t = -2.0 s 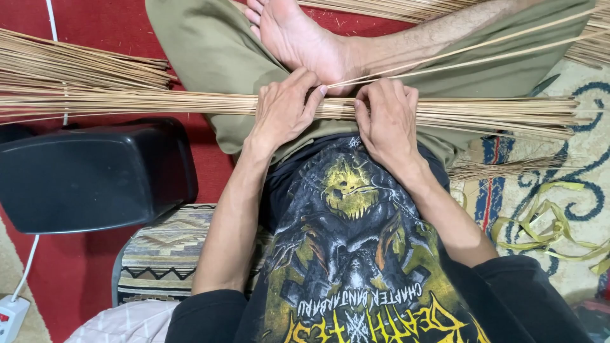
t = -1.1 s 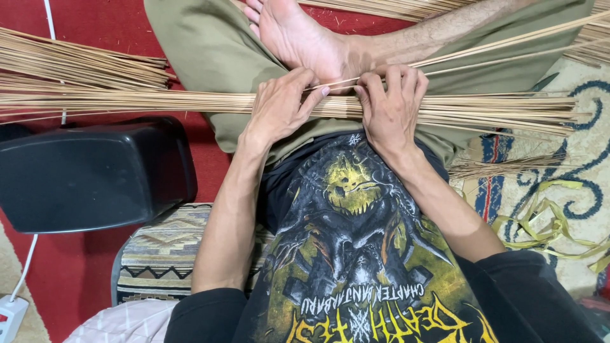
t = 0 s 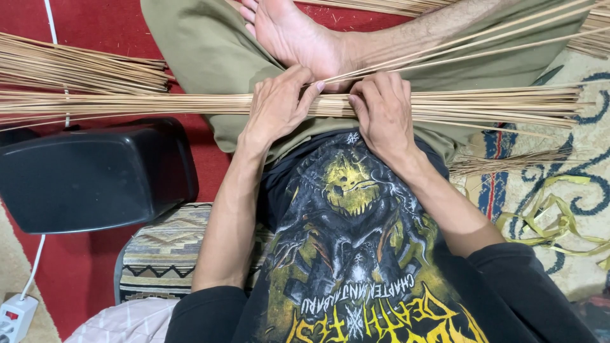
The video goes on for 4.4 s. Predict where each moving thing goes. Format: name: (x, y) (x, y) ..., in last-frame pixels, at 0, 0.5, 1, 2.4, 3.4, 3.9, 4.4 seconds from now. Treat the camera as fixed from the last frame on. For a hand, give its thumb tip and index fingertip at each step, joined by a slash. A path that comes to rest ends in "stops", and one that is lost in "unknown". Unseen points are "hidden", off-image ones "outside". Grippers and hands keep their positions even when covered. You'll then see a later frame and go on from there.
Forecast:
left hand: (322, 82)/(309, 92) (330, 91)/(306, 95) (323, 92)/(311, 91) (324, 92)/(313, 92) (327, 89)/(310, 91) (330, 97)/(311, 95) (329, 95)/(310, 96)
right hand: (350, 94)/(356, 93) (349, 85)/(360, 82) (346, 100)/(354, 99) (352, 89)/(362, 88) (354, 97)/(360, 97) (354, 91)/(369, 93) (356, 93)/(370, 99)

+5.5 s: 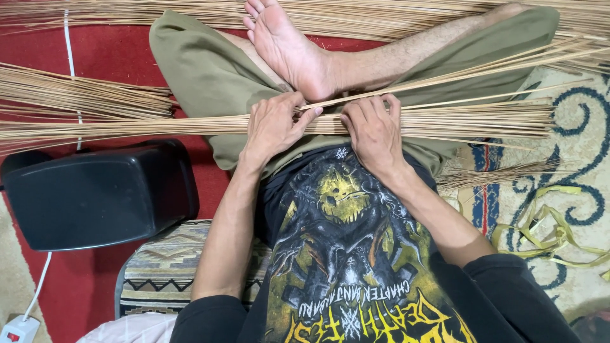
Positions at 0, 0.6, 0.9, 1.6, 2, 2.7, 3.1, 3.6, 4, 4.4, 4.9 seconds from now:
right hand: (339, 116)/(346, 114) (340, 108)/(352, 109) (336, 118)/(346, 119) (343, 117)/(350, 115) (345, 110)/(354, 109) (354, 202)/(356, 191) (335, 186)/(333, 183) (351, 131)/(347, 133) (346, 121)/(349, 118) (348, 111)/(352, 111) (347, 111)/(352, 107)

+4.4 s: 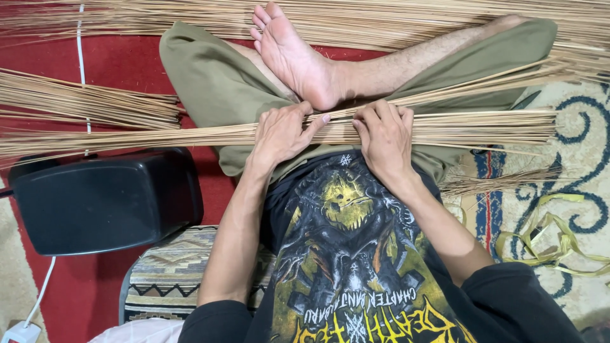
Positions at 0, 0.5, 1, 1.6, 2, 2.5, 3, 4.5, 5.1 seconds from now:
left hand: (326, 118)/(311, 119) (326, 122)/(311, 124) (324, 118)/(309, 121) (329, 122)/(308, 120) (331, 133)/(307, 124) (324, 124)/(309, 125) stops

